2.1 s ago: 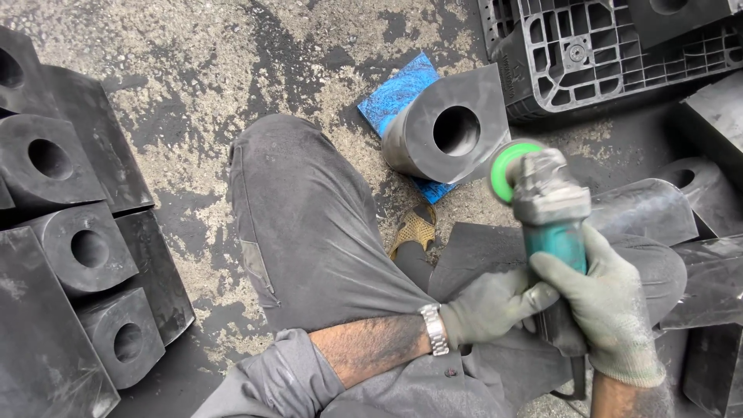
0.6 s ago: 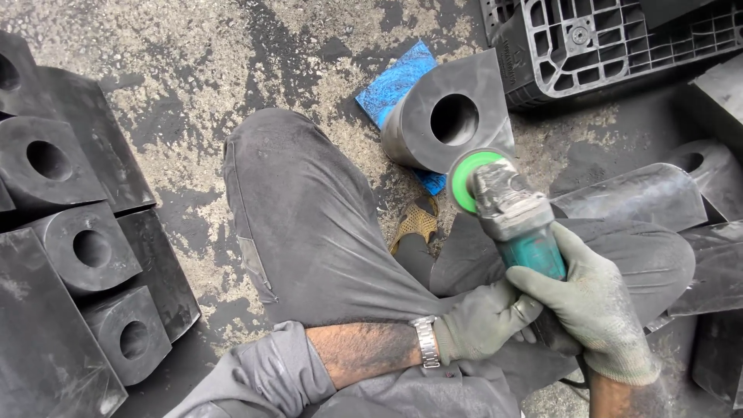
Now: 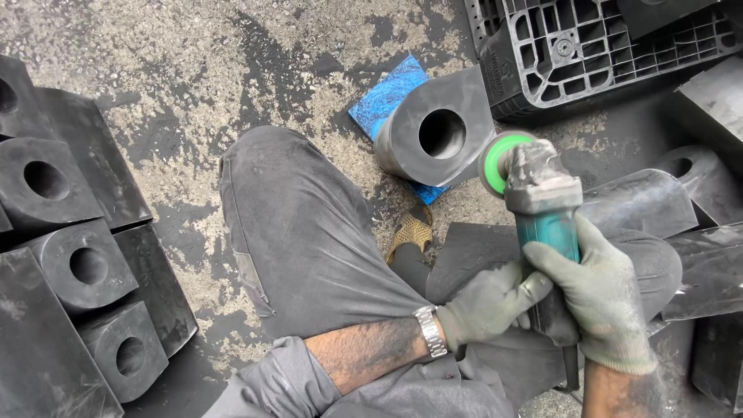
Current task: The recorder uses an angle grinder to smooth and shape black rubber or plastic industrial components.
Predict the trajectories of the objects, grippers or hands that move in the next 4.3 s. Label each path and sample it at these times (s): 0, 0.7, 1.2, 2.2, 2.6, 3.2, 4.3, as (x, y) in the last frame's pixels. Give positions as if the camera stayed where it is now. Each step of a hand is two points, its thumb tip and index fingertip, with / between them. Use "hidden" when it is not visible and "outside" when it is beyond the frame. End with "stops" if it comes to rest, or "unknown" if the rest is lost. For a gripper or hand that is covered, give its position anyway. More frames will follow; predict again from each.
teal angle grinder with green disc: (547, 230) (544, 255) (542, 248) (537, 237) (554, 257) (548, 250) (551, 236)
left hand: (549, 279)/(538, 286) (543, 302)/(536, 304) (542, 296)/(532, 297) (531, 284)/(522, 287) (541, 307)/(523, 310) (547, 315)/(519, 307) (535, 312)/(546, 301)
right hand: (530, 247)/(539, 226) (529, 271)/(546, 240) (526, 264)/(538, 236) (522, 252)/(532, 228) (538, 272)/(546, 253) (534, 265)/(549, 239) (540, 247)/(544, 232)

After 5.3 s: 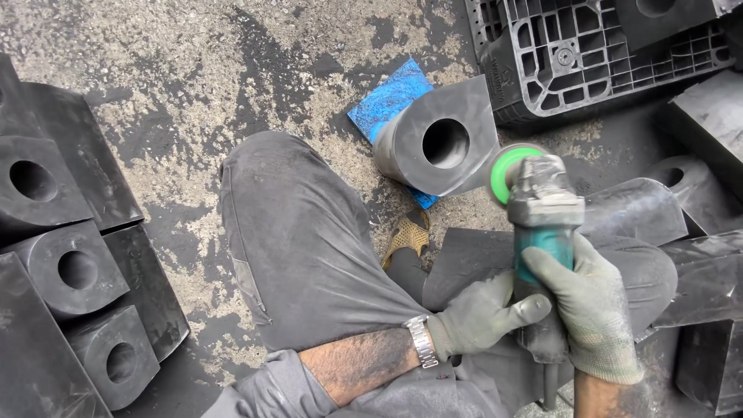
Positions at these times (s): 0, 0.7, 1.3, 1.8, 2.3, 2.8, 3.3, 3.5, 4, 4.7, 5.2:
teal angle grinder with green disc: (543, 244) (541, 250) (531, 250) (541, 236) (551, 214) (545, 255) (526, 266) (543, 251) (527, 263) (532, 257) (539, 262)
left hand: (545, 308)/(530, 290) (532, 303)/(525, 311) (531, 299)/(527, 302) (533, 285)/(528, 293) (537, 268)/(528, 272) (535, 308)/(520, 312) (532, 313)/(521, 321) (532, 300)/(517, 310) (526, 310)/(514, 313) (525, 307)/(511, 312) (531, 301)/(519, 307)
right hand: (532, 253)/(534, 235) (525, 263)/(527, 246) (518, 264)/(522, 238) (528, 250)/(530, 225) (540, 223)/(541, 208) (537, 265)/(537, 246) (515, 281)/(520, 252) (533, 257)/(534, 241) (510, 277)/(517, 252) (520, 272)/(521, 248) (529, 271)/(532, 252)

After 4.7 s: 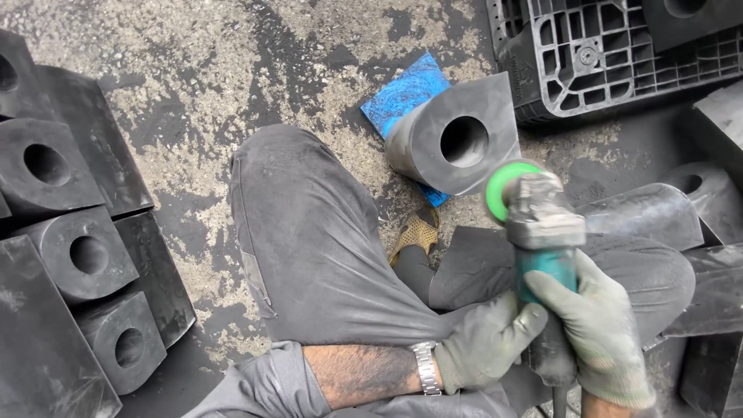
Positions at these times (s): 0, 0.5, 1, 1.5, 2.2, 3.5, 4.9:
teal angle grinder with green disc: (546, 262) (553, 267) (557, 256) (551, 241) (556, 285) (561, 283) (554, 265)
left hand: (537, 313)/(521, 317) (543, 307)/(530, 312) (551, 298)/(529, 303) (543, 290)/(526, 293) (547, 333)/(517, 328) (565, 359)/(525, 324) (548, 312)/(528, 298)
right hand: (533, 277)/(534, 252) (543, 277)/(545, 257) (548, 265)/(548, 245) (539, 250)/(541, 239) (545, 296)/(546, 279) (562, 284)/(555, 270) (550, 268)/(549, 251)

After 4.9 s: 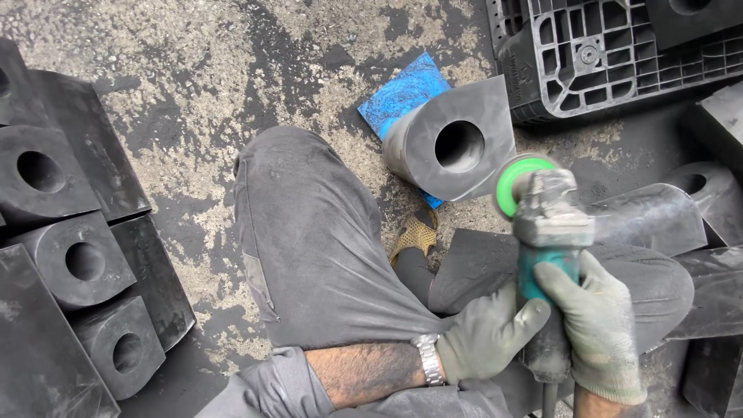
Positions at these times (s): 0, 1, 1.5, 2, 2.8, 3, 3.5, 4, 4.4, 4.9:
teal angle grinder with green disc: (548, 261) (531, 264) (543, 258) (537, 254) (537, 277) (530, 277) (546, 267) (548, 252) (542, 266) (539, 271)
left hand: (542, 308)/(522, 295) (533, 306)/(519, 295) (540, 305)/(519, 300) (534, 297)/(513, 287) (562, 354)/(529, 308) (552, 347)/(526, 317) (552, 325)/(522, 300) (551, 310)/(523, 287) (546, 324)/(512, 300) (537, 323)/(509, 305)
right hand: (543, 265)/(542, 247) (523, 271)/(524, 247) (538, 264)/(535, 248) (529, 258)/(530, 250) (535, 269)/(517, 265) (527, 268)/(511, 267) (549, 257)/(528, 254) (555, 237)/(530, 233) (551, 255)/(526, 247) (549, 260)/(524, 254)

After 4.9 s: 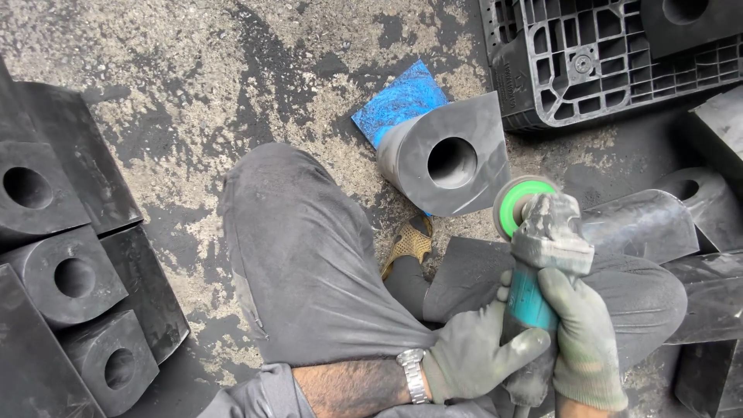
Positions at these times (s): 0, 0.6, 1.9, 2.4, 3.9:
teal angle grinder with green disc: (540, 282) (542, 298) (536, 247) (543, 285) (545, 283)
left hand: (538, 335)/(509, 315) (539, 357)/(513, 317) (538, 297)/(506, 290) (541, 337)/(511, 310) (544, 333)/(507, 307)
right hand: (550, 271)/(524, 263) (552, 291)/(529, 278) (546, 233)/(521, 223) (560, 274)/(533, 264) (555, 274)/(534, 262)

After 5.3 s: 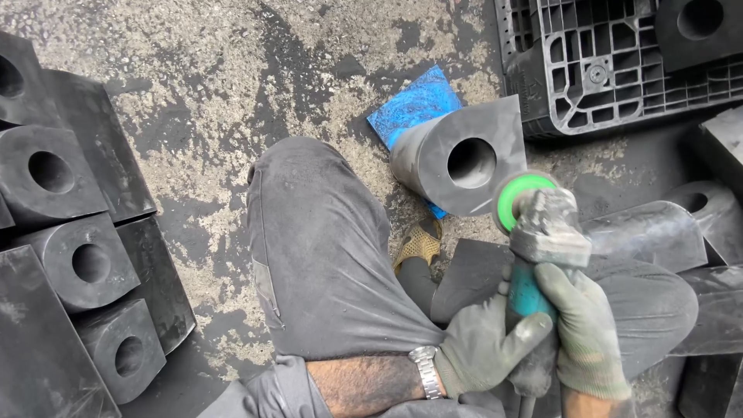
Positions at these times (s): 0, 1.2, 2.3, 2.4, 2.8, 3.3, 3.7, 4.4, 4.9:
teal angle grinder with green disc: (539, 278) (542, 280) (527, 288) (523, 292) (527, 283) (555, 272) (554, 279) (544, 256) (558, 295)
left hand: (544, 323)/(516, 307) (542, 329)/(508, 313) (539, 347)/(508, 332) (540, 346)/(511, 325) (539, 340)/(511, 327) (550, 329)/(516, 321) (554, 345)/(513, 319) (545, 315)/(508, 299) (551, 364)/(507, 335)
right hand: (544, 267)/(523, 257) (544, 268)/(523, 261) (525, 284)/(508, 277) (522, 287)/(505, 280) (525, 275)/(506, 274) (568, 261)/(542, 253) (567, 269)/(539, 257) (559, 247)/(527, 237) (576, 291)/(547, 276)

